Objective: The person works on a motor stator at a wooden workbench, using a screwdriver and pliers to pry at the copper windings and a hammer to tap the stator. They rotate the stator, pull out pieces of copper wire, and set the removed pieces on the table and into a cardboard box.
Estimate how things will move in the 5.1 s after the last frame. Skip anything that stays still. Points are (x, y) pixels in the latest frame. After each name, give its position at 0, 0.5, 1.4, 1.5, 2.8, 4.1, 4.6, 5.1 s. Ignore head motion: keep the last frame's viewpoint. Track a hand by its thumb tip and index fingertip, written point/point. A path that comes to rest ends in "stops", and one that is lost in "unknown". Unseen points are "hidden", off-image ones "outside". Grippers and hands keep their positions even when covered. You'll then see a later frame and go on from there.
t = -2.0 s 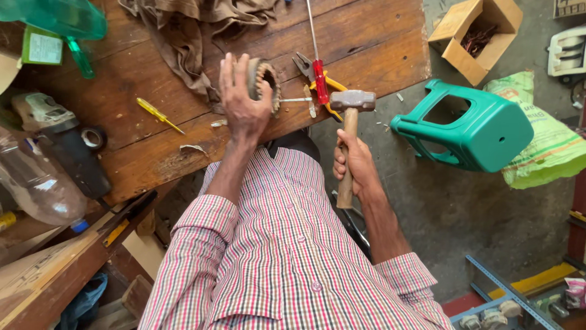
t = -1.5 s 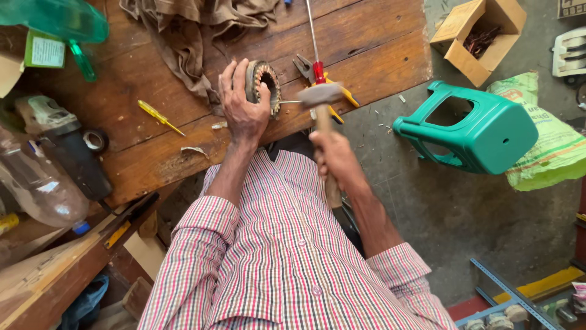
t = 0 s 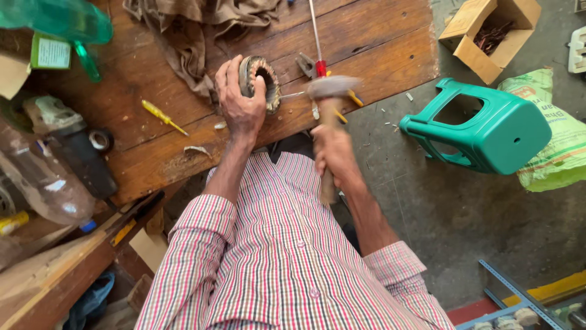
round motor stator: (259, 82) (257, 85) (255, 85) (255, 85) (257, 81) (242, 81) stops
wooden-handled hammer: (330, 117) (312, 120) (333, 106) (351, 86) (368, 57) stops
left hand: (256, 82)/(238, 60) (255, 82)/(235, 60) (264, 87)/(219, 64) (263, 89)/(224, 71) (265, 85)/(230, 69) (249, 85)/(217, 83) (239, 79)/(228, 74) (241, 83)/(234, 80)
right hand: (320, 128)/(322, 139) (303, 130)/(306, 141) (325, 116)/(328, 114) (343, 100)/(357, 95) (276, 91)/(284, 88) (262, 101)/(260, 94) (281, 98)/(277, 85) (274, 89)/(278, 84)

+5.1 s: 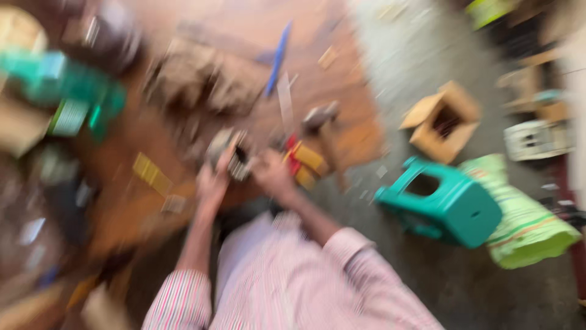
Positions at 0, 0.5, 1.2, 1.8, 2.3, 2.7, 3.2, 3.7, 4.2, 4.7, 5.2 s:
thin metal rod: hidden (248, 166) (274, 150) (258, 169) (263, 159) (263, 159) (264, 175) (266, 176) (260, 172) (243, 170) (247, 169)
left hand: (224, 156)/(220, 152) (226, 153)/(214, 154) (229, 156)/(205, 136) (252, 180)/(218, 133) (254, 179)/(220, 133) (252, 178)/(219, 134) (253, 183)/(218, 140) (243, 191)/(208, 141) (241, 190)/(203, 142) (243, 190)/(205, 142) (238, 190)/(209, 139)
right hand: (253, 162)/(257, 158) (251, 159)/(255, 164) (291, 136)/(293, 136) (271, 153)/(269, 154) (270, 153)/(267, 153) (274, 156)/(277, 151) (268, 171)/(272, 162) (269, 171)/(274, 165) (253, 170)/(256, 165) (246, 171)/(247, 165) (246, 172)/(245, 163)

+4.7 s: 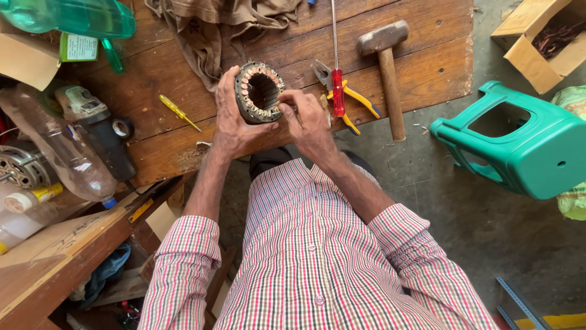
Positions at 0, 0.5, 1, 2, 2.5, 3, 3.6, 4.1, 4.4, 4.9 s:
round motor stator: (259, 92) (260, 90) (254, 95) (252, 121) (265, 93) (264, 87) (267, 78) (265, 77) (263, 77) (260, 81)
wooden-handled hammer: (388, 71) (388, 71) (388, 71) (388, 71) (388, 71) (388, 71) (393, 57) (383, 94) (365, 110) (353, 114)
thin metal rod: (278, 104) (283, 104) (306, 122) (272, 133) (309, 102) (304, 96) (301, 83) stops
left hand: (279, 126)/(233, 68) (274, 125)/(237, 64) (262, 130)/(230, 65) (266, 149)/(226, 99) (299, 108)/(282, 98) (291, 109)/(290, 102) (293, 94)/(289, 90) (292, 97)/(291, 90) (289, 104)/(285, 100) (286, 105)/(288, 95)
right hand: (282, 106)/(283, 98) (281, 107)/(280, 96) (310, 119)/(319, 111) (274, 135)/(275, 127) (302, 98)/(302, 93) (323, 78)/(324, 70) (379, 57)/(396, 49) (373, 86)/(366, 97) (348, 112)/(349, 122) (339, 121)/(345, 125)

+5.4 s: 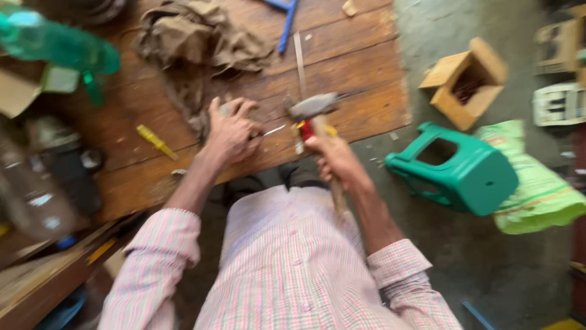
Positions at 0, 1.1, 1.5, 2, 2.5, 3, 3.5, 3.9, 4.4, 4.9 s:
wooden-handled hammer: (322, 135) (325, 122) (327, 117) (310, 136) (304, 141) (307, 139) (304, 140) (303, 142) (296, 150) (303, 137)
thin metal rod: (273, 131) (271, 119) (273, 124) (268, 125) (262, 123) (263, 125) (263, 132) (258, 130) (253, 129) (262, 133)
left hand: (255, 143)/(262, 136) (259, 133)/(259, 128) (258, 138)/(261, 131) (256, 139)/(256, 130) (251, 153)/(253, 128) (250, 154)/(254, 135) (249, 157)/(252, 139) (248, 158)/(251, 138) (251, 154)/(252, 131) (251, 156)/(255, 138)
right hand: (315, 143)/(316, 148) (314, 120)/(316, 129) (314, 120)/(319, 128) (299, 144)/(303, 149) (295, 149)/(298, 150) (298, 146)/(301, 149) (295, 148)/(301, 150) (294, 150)/(300, 152) (289, 160)/(296, 162) (297, 147)/(303, 147)

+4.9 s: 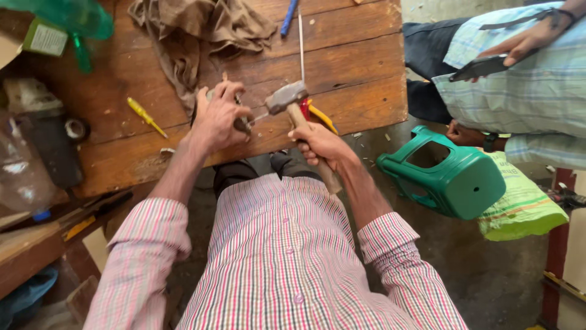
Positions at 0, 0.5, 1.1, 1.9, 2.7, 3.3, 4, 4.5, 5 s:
wooden-handled hammer: (301, 124) (307, 119) (298, 125) (296, 127) (304, 123) (284, 136) (367, 102) (362, 104) (362, 104)
thin metal rod: (259, 118) (259, 114) (259, 114) (257, 115) (257, 119) hidden hidden hidden (244, 96)
left hand: (246, 141)/(251, 123) (249, 137)/(249, 120) (249, 137)/(249, 119) (248, 136)/(249, 120) (246, 140)/(247, 127) (245, 146)/(246, 119) (252, 130)/(232, 80) (204, 122)/(202, 121) (214, 125)/(210, 120)
right hand: (294, 134)/(300, 136) (297, 132)/(299, 134) (291, 137)/(296, 139) (290, 137)/(291, 143) (293, 132)/(299, 136) (277, 149)/(284, 150) (364, 112)/(374, 103) (329, 106)/(332, 92) (296, 116)/(299, 105)

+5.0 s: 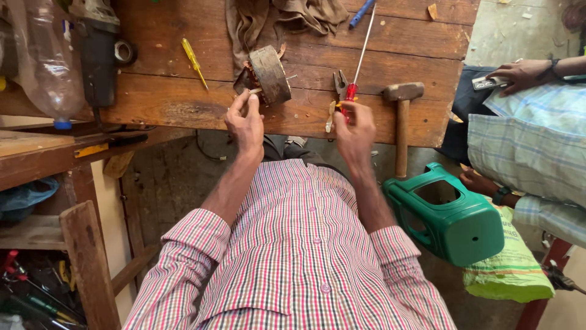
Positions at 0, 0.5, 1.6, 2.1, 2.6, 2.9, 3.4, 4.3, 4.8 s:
thin metal rod: (291, 77) (303, 72) (331, 59) (331, 59) (331, 59) (331, 59) (331, 59) (331, 59) hidden
off-white insulation strip: (255, 91) (242, 88) (205, 68) stops
small bundle of copper wire: (243, 81) (243, 81) (243, 81) (243, 81) (217, 149) (222, 166) (288, 208) hidden hidden
left hand: (253, 95)/(250, 89) (229, 91)/(232, 89) (242, 227)/(238, 226) (238, 161)/(232, 159) (230, 139)/(227, 136) (245, 159)/(244, 160) (318, 202)/(310, 195) (253, 159)/(253, 154) (262, 143)/(260, 137)
right hand: (337, 111)/(343, 101) (314, 52)/(311, 58) (301, 179)/(299, 180) (335, 183)/(326, 193) (331, 159)/(324, 166) (330, 177)/(323, 182) (323, 194)/(320, 182) (438, 240)/(437, 239) (389, 195)/(386, 195)

